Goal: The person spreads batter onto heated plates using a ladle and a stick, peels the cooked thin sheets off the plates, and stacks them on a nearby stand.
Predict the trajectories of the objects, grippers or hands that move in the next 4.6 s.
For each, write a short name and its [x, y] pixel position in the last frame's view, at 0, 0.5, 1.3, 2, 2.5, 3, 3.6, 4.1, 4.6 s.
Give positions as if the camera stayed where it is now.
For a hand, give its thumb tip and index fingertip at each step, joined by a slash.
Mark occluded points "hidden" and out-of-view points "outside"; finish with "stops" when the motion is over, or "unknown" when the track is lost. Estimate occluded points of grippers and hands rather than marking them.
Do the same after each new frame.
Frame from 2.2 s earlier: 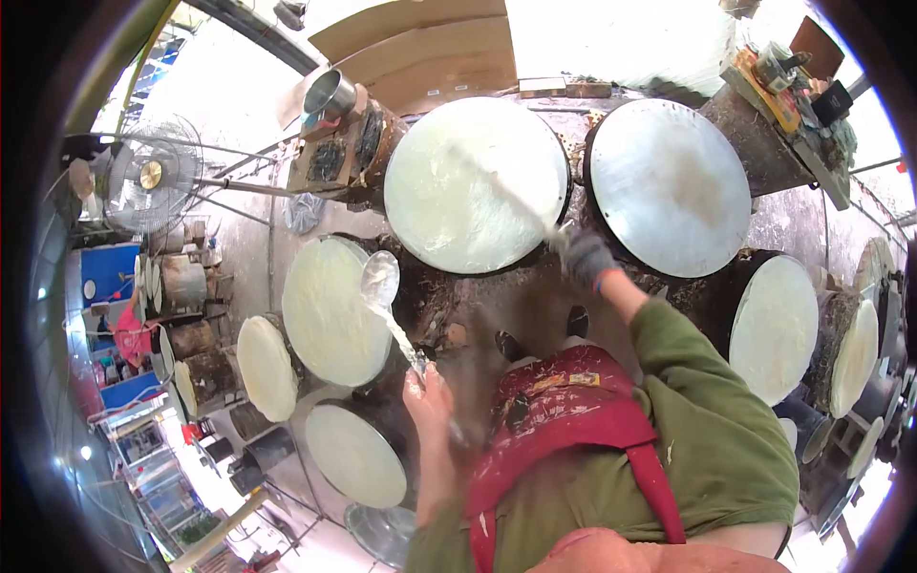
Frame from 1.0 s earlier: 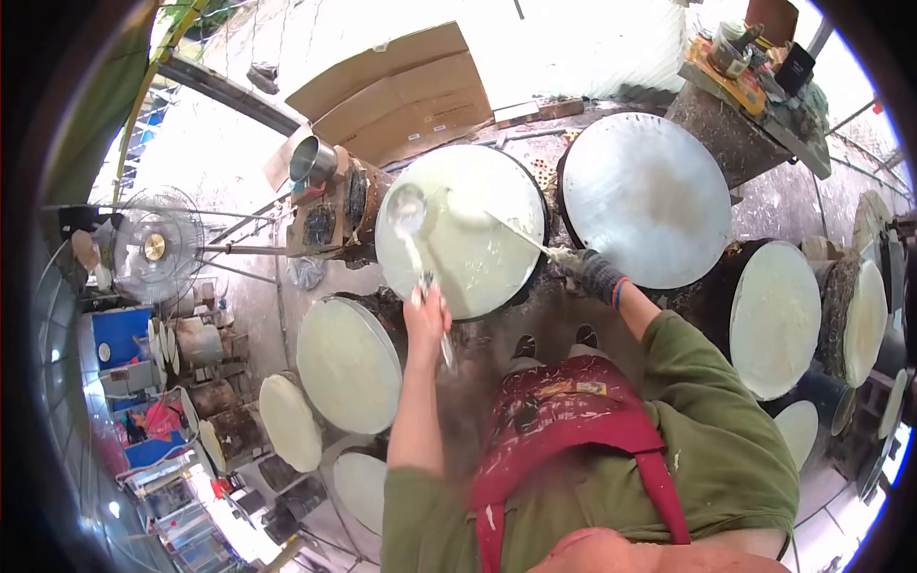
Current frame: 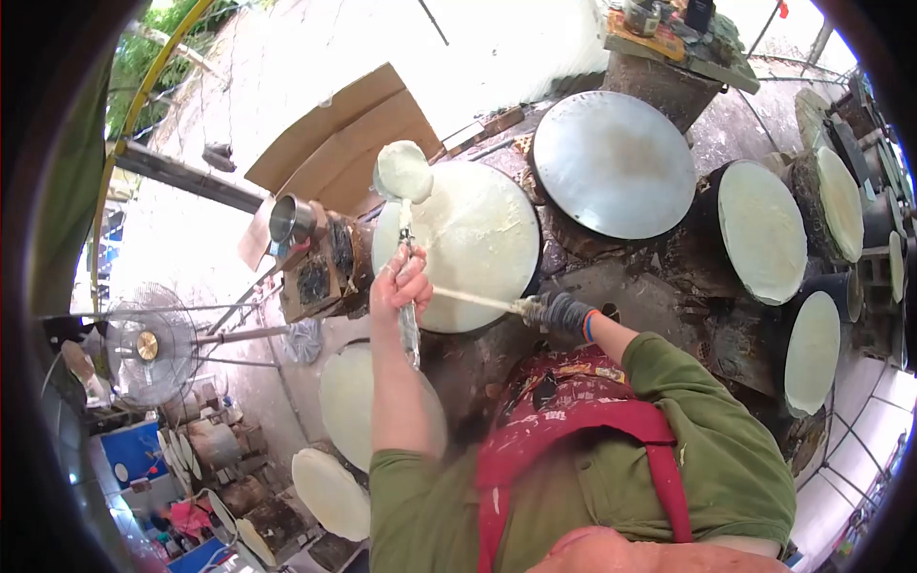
metal ladle: [405, 222] [647, 118] [566, 122] [551, 152] [546, 190] [531, 200] [586, 216] [530, 190] [498, 255]
long flat spreading stick: [480, 299] [697, 133] [631, 139] [621, 153] [638, 118] [619, 144] [642, 183] [556, 168] [604, 206]
left hand: [402, 249]/[423, 251] [647, 132]/[653, 144] [572, 168]/[570, 172] [573, 203]/[571, 209] [582, 236]/[583, 243] [560, 238]/[554, 248] [596, 257]/[587, 264] [559, 261]/[556, 263] [524, 315]/[528, 317]
right hand: [525, 300]/[526, 307] [714, 201]/[716, 191] [667, 188]/[665, 190] [667, 180]/[661, 180] [679, 143]/[671, 147] [668, 150]/[660, 150] [695, 186]/[687, 184] [588, 224]/[581, 228] [613, 251]/[619, 245]

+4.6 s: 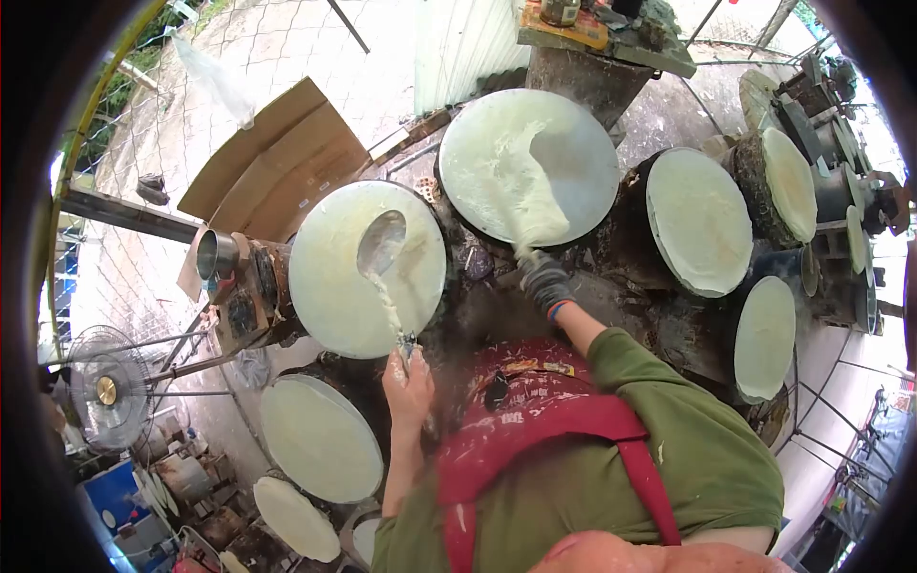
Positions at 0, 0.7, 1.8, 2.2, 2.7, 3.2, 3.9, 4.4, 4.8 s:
metal ladle: [384, 291] [472, 274] [556, 177] [555, 179] [545, 157] [535, 189] [481, 181] [611, 192] [632, 222]
long flat spreading stick: [513, 215] [582, 181] [553, 90] [626, 173] [596, 185] [592, 189] [541, 225] [665, 227] [689, 199]
thin round cooked sheet: [699, 222] [699, 222] [699, 222] [699, 222] [699, 222] [699, 222] [699, 222] [699, 222] [723, 220]
left hand: [416, 350]/[421, 351] [512, 332]/[516, 333] [582, 227]/[583, 234] [566, 197]/[571, 205] [557, 174]/[561, 182] [547, 207]/[548, 207] [461, 214]/[484, 218] [583, 228]/[606, 234] [613, 263]/[636, 266]
right hand: [525, 261]/[532, 254] [607, 234]/[612, 233] [607, 149]/[609, 139] [641, 211]/[635, 212] [644, 224]/[636, 221] [618, 227]/[613, 234] [579, 267]/[580, 264] [691, 286]/[703, 276] [718, 235]/[716, 225]

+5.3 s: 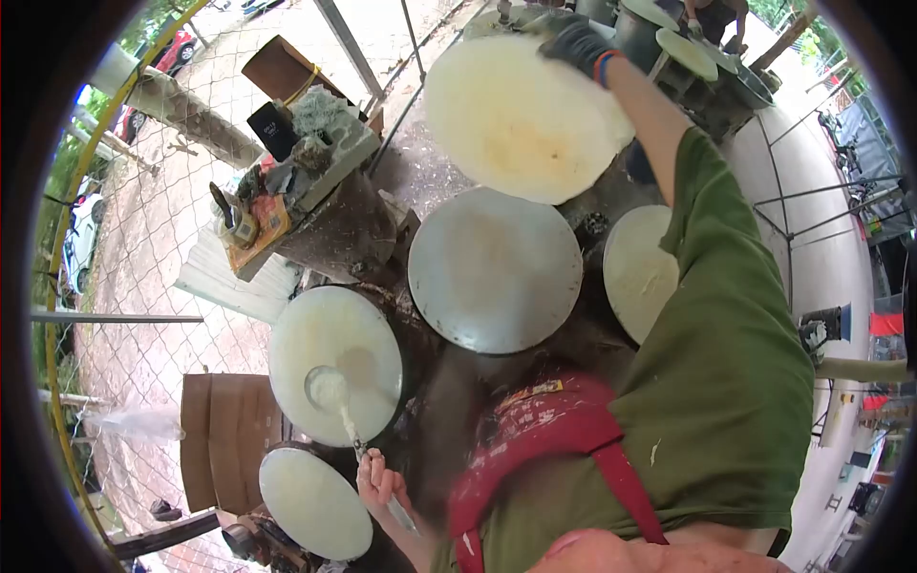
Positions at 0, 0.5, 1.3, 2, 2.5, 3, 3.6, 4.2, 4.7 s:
metal ladle: [348, 425] [447, 467] outside outside outside outside outside [566, 351] [503, 236]
long flat spreading stick: [516, 24] [646, 78] [524, 566] outside outside outside outside [610, 276] [569, 243]
thin round cooked sheet: [527, 117] [562, 110] stops
left hand: [359, 464]/[373, 454] [472, 508]/[484, 493] outside outside outside outside outside [571, 384]/[589, 387] [521, 265]/[510, 267]
right hand: [541, 61]/[544, 45] [619, 110]/[631, 112] [586, 536]/[577, 531] outside outside outside [630, 550]/[616, 547] [650, 338]/[646, 328] [586, 298]/[588, 287]

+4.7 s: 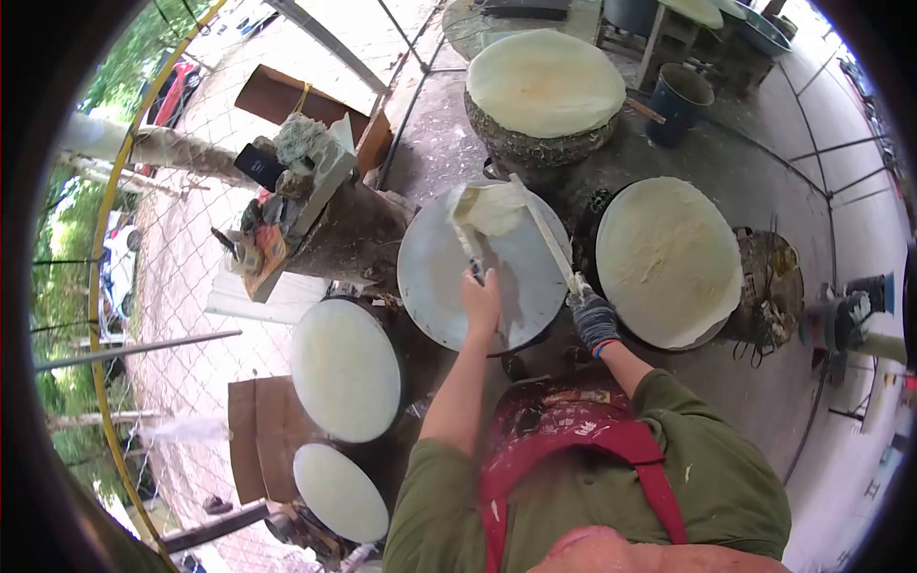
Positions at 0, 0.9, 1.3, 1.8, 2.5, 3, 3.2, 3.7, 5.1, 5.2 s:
metal ladle: [467, 241] [371, 330] [384, 351] [394, 373] [396, 324] [464, 370] [423, 373] [368, 433] [447, 409] [450, 404]
long flat spreading stick: [546, 236] [482, 253] [473, 250] [475, 218] [480, 239] [520, 301] [480, 331] [503, 303] [445, 227] [526, 252]
left hand: [488, 269]/[479, 271] [396, 364]/[400, 371] [417, 383]/[422, 391] [426, 399]/[431, 405] [418, 354]/[413, 361] [469, 416]/[466, 420] [436, 423]/[437, 423] [401, 466]/[402, 467] [483, 442]/[487, 446] [486, 437]/[490, 441]
right hand: [568, 296]/[572, 282] [530, 280]/[530, 273] [534, 264]/[531, 258] [530, 240]/[531, 236] [542, 241]/[537, 235] [569, 310]/[564, 310] [507, 365]/[498, 365] [507, 356]/[512, 357] [515, 254]/[517, 237] [553, 286]/[551, 272]

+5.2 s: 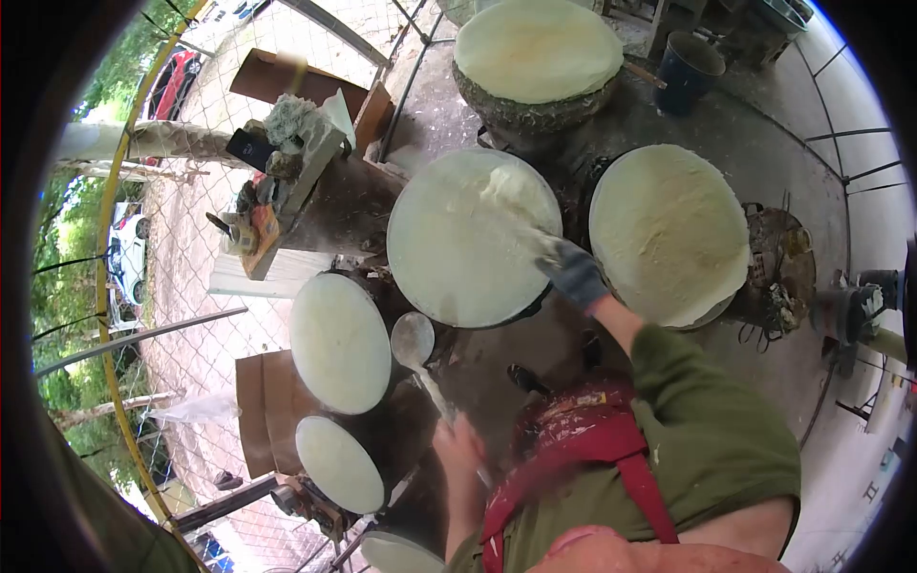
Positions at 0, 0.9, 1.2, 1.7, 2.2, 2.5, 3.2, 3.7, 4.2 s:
metal ladle: [427, 380] [446, 265] [420, 278] [394, 306] [494, 331] [496, 324] [386, 253] [404, 241] [718, 229]
long flat spreading stick: [509, 222] [512, 277] [481, 286] [519, 299] [769, 209] [755, 157] [412, 15] [407, 81] [740, 158]
thin round cooked sheet: [669, 233] [669, 233] [669, 233] [669, 233] [669, 233] [665, 233] outside [541, 44] [531, 52]
left hand: [462, 414]/[467, 418] [456, 278]/[460, 281] [420, 293]/[427, 290] [375, 326]/[385, 333] [455, 384]/[485, 381] [465, 383]/[494, 381] [384, 293]/[404, 296] [415, 291]/[427, 291] [719, 274]/[718, 279]
right hand: [537, 258]/[536, 243] [535, 315]/[532, 319] [501, 323]/[500, 328] [565, 350]/[577, 329] [739, 262]/[749, 266] [740, 236]/[750, 225] outside [476, 57]/[473, 55] [754, 241]/[760, 225]

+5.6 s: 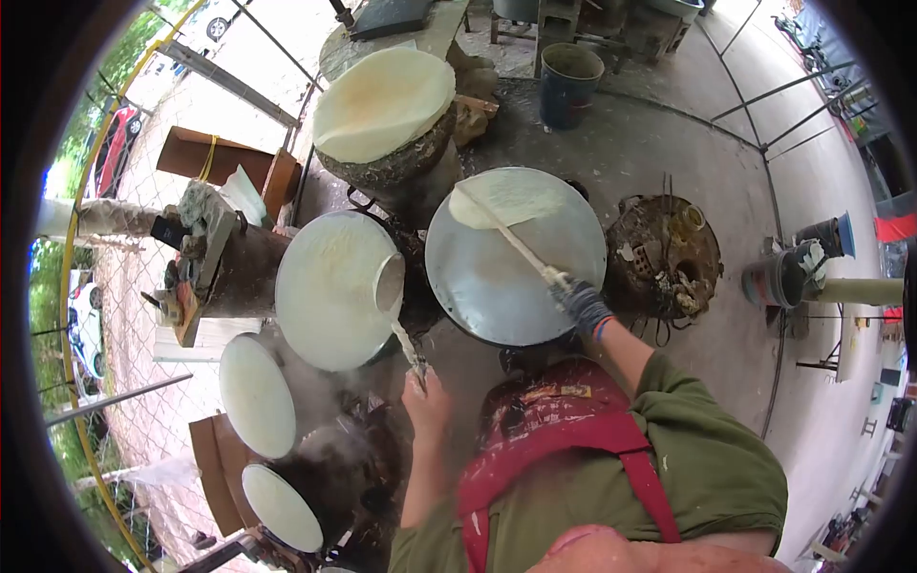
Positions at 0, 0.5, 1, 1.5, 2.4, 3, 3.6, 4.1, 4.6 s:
metal ladle: [400, 329] [418, 367] [440, 389] [433, 326] [434, 410] [455, 463] [531, 431] [536, 438] [550, 401]
long flat spreading stick: [506, 233] [528, 200] [507, 254] [523, 263] [461, 317] [544, 291] [577, 266] [516, 193] [606, 251]
left hand: [430, 372]/[432, 375] [466, 397]/[470, 400] [484, 413]/[486, 415] [465, 360]/[460, 366] [481, 452]/[480, 451] [499, 482]/[500, 480] [570, 447]/[573, 445] [575, 451]/[578, 449] [589, 422]/[591, 420]
right hand: [555, 285]/[557, 276] [579, 244]/[579, 244] [576, 252]/[569, 244] [584, 237]/[573, 232] [510, 359]/[508, 362] [581, 335]/[585, 330] [615, 294]/[610, 284] [569, 214]/[571, 200] [636, 289]/[632, 289]

